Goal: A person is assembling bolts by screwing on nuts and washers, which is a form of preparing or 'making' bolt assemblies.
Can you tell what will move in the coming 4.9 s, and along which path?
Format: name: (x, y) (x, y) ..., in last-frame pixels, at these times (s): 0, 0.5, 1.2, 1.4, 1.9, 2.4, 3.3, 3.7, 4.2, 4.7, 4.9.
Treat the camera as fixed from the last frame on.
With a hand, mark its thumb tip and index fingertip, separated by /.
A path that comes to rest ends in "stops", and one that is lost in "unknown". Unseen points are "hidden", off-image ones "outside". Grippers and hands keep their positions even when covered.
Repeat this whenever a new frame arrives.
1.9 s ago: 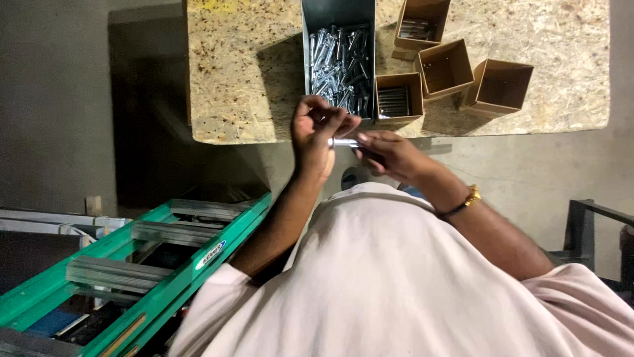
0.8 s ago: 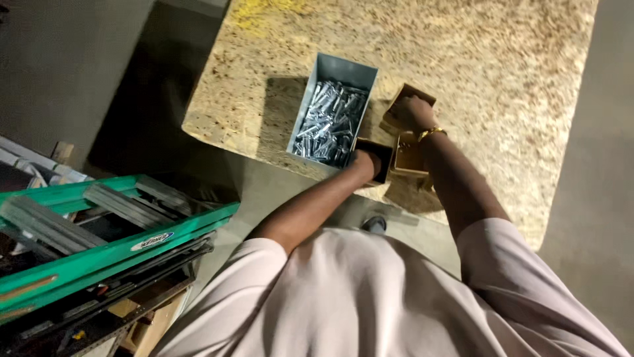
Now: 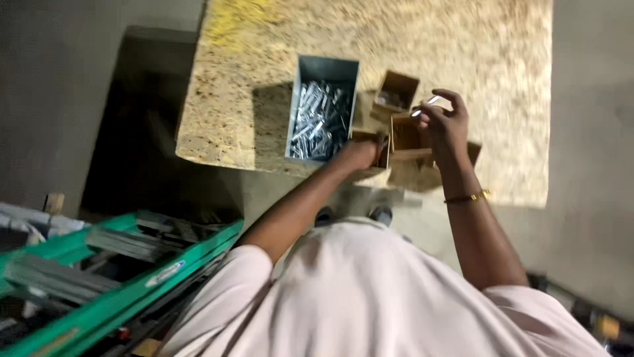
silver bolt: hidden (397, 195) (459, 246) (477, 254) (485, 244) (491, 240) (448, 179) (465, 193) (484, 209) (470, 209) (459, 213)
silver metal sleeve: (426, 106) (423, 182) (461, 254) (478, 262) (486, 251) (491, 245) hidden hidden hidden hidden (463, 216)
small steel nut: hidden hidden hidden hidden hidden hidden hidden hidden hidden (457, 180) (461, 207)
left hand: (380, 151)/(378, 152) (407, 198)/(410, 190) (462, 170)/(461, 171) (448, 165)/(443, 170) (438, 162)/(434, 165) (456, 160)/(457, 159) (446, 181)/(457, 176) (437, 145)/(442, 138) (399, 151)/(397, 152) (459, 187)/(463, 174) (458, 213)/(461, 205)
right hand: (422, 101)/(434, 93) (425, 181)/(435, 174) (474, 244)/(462, 235) (490, 250)/(480, 241) (492, 240)/(484, 232) (497, 234)/(493, 241) (450, 178)/(446, 166) (468, 195)/(460, 190) (487, 209)/(477, 203) (471, 211)/(463, 200) (448, 214)/(445, 201)

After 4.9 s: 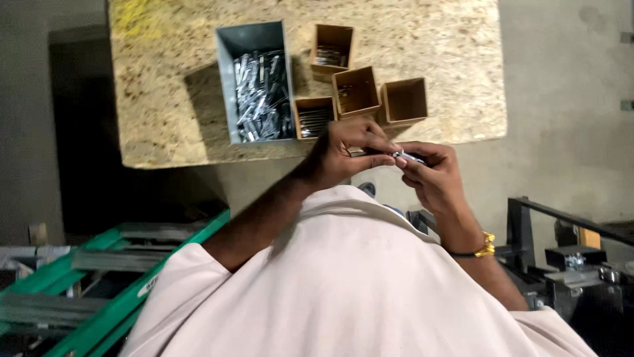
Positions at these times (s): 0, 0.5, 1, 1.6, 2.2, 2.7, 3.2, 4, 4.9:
silver bolt: (408, 158) (367, 155) (357, 166) (366, 181) (365, 169) (328, 153) (276, 131) hidden hidden
silver metal sleeve: (412, 160) (369, 156) (360, 168) (370, 181) (367, 169) (330, 153) (278, 132) hidden hidden
small steel nut: (396, 154) (353, 157) (346, 168) (360, 181) (346, 168) (309, 151) (267, 127) hidden hidden
left hand: (395, 161)/(395, 152) (350, 161)/(352, 146) (334, 188)/(329, 122) (313, 152)/(320, 144) (345, 176)/(347, 172) (307, 158)/(313, 149) (261, 129)/(269, 114) (319, 68)/(329, 61) (334, 11)/(324, 39)
right hand: (397, 160)/(393, 148) (378, 148)/(386, 149) (370, 159)/(372, 165) (378, 173)/(386, 173) (355, 178)/(360, 163) (335, 160)/(325, 154) (287, 134)/(289, 151) (320, 127)/(315, 122) (309, 118)/(307, 116)

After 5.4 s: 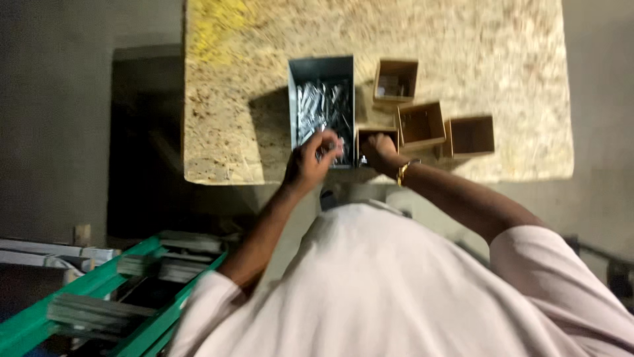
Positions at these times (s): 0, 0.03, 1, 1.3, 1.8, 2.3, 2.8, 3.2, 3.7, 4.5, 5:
silver bolt: hidden hidden hidden (443, 151) (478, 192) (464, 212) (475, 214) (503, 222) (515, 219) (539, 221) (543, 220)
silver metal sleeve: (332, 150) (330, 151) (340, 172) (399, 186) (448, 200) (457, 210) (475, 213) (504, 220) (524, 222) (560, 224) (553, 224)
left hand: (339, 150)/(335, 142) (337, 154)/(334, 146) (342, 169)/(335, 161) (407, 198)/(410, 172) (451, 192)/(442, 169) (476, 222)/(479, 205) (492, 223)/(489, 216) (526, 229)/(520, 223) (544, 234)/(533, 227) (582, 236)/(572, 230) (597, 250)/(579, 235)
right hand: (377, 163)/(376, 154) (377, 162)/(375, 150) (385, 142)/(384, 123) (457, 133)/(452, 133) (484, 173)/(460, 165) (464, 214)/(471, 212) (481, 208)/(485, 211) (505, 204)/(501, 215) (527, 209)/(525, 222) (553, 207)/(555, 223) (587, 208)/(535, 212)

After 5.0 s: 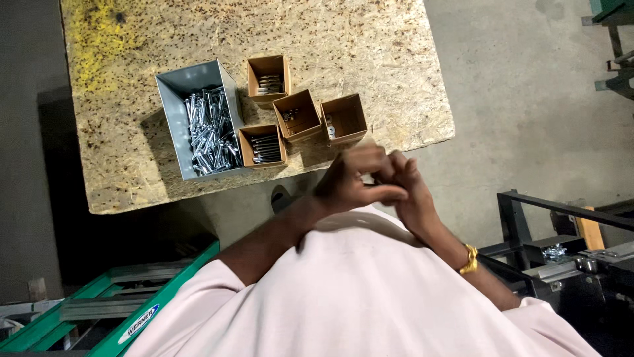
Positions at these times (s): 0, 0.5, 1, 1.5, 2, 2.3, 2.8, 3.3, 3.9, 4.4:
silver bolt: (393, 177) (402, 176) (432, 187) (387, 151) (314, 147) (313, 142) (338, 152) (349, 153) (322, 150) (288, 149)
silver metal sleeve: (385, 178) (405, 179) (433, 190) (389, 155) (317, 149) (326, 152) (340, 155) (351, 156) (325, 152) hidden
small steel nut: hidden hidden hidden hidden hidden hidden hidden hidden (284, 143) (252, 148)
left hand: (404, 194)/(391, 184) (357, 123)/(355, 126) (353, 115)/(354, 117) (379, 152)/(378, 145) (303, 144)/(297, 141) (301, 148)/(301, 142) (317, 116)/(317, 119) (317, 118)/(318, 122) (290, 151)/(282, 138) (251, 150)/(246, 143)
right hand: (413, 158)/(383, 171) (407, 169)/(397, 173) (431, 177)/(423, 176) (389, 144)/(386, 137) (316, 139)/(311, 130) (317, 137)/(309, 138) (327, 150)/(328, 139) (337, 152)/(341, 146) (314, 152)/(315, 142) (287, 149)/(284, 154)

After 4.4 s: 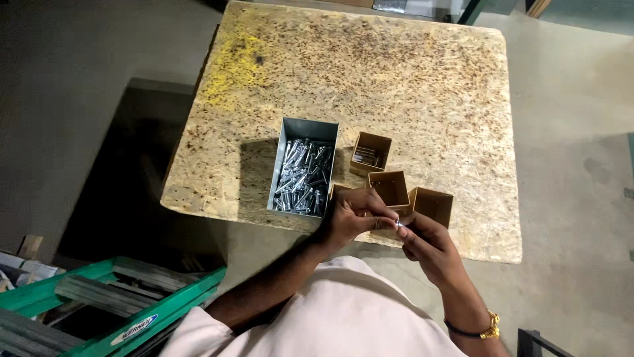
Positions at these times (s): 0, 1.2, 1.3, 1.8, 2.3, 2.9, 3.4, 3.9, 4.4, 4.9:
silver bolt: (401, 227) (394, 229) (385, 227) (366, 242) (332, 228) (304, 200) hidden hidden hidden hidden
silver metal sleeve: hidden hidden hidden (369, 243) (334, 229) (306, 202) hidden hidden hidden hidden
small steel nut: (397, 223) (392, 225) (380, 228) (357, 240) (318, 224) hidden hidden hidden hidden hidden
left hand: (397, 224)/(393, 216) (355, 203)/(356, 190) (375, 239)/(369, 237) (357, 247)/(353, 248) (314, 224)/(316, 231) (300, 193)/(295, 196) (323, 184)/(319, 185) (302, 176)/(299, 179) (361, 162)/(362, 163) (376, 157)/(379, 160)
right hand: (401, 228)/(394, 229) (404, 227)/(405, 230) (391, 226)/(396, 227) (369, 244)/(367, 237) (344, 224)/(341, 232) (352, 213)/(349, 205) (351, 206)/(348, 199) (349, 210)/(344, 206) (349, 205)/(344, 201) (340, 215)/(334, 204)

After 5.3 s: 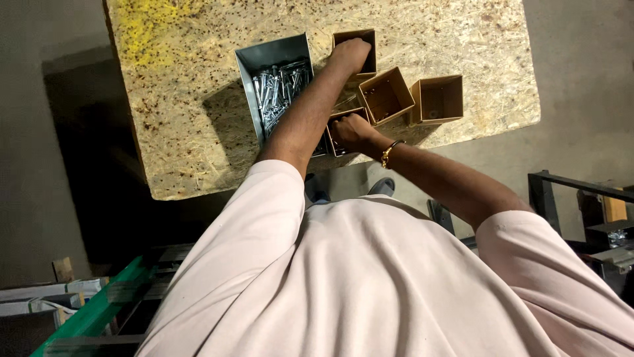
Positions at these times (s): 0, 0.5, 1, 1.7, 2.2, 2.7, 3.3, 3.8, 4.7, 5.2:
silver bolt: hidden (364, 128) (462, 146) (448, 157) (457, 172) (498, 178) (546, 185) (558, 186) (536, 147) (513, 125)
silver metal sleeve: hidden hidden (389, 143) (414, 171) (439, 175) (499, 183) (544, 189) (557, 190) (537, 151) hidden
left hand: (350, 62)/(360, 58) (345, 64)/(349, 63) (395, 126)/(407, 121) (441, 182)/(435, 171) (461, 189)/(458, 181) (496, 206)/(495, 162) (422, 104)/(423, 104) (421, 95)/(421, 100) (449, 106)/(448, 105) (512, 133)/(535, 129)
right hand: (335, 131)/(342, 135) (368, 133)/(373, 135) (465, 144)/(461, 143) (447, 164)/(453, 156) (458, 176)/(465, 169) (490, 164)/(456, 158) (561, 179)/(544, 180) (569, 181)/(553, 179) (546, 143)/(531, 146) (522, 120)/(508, 137)

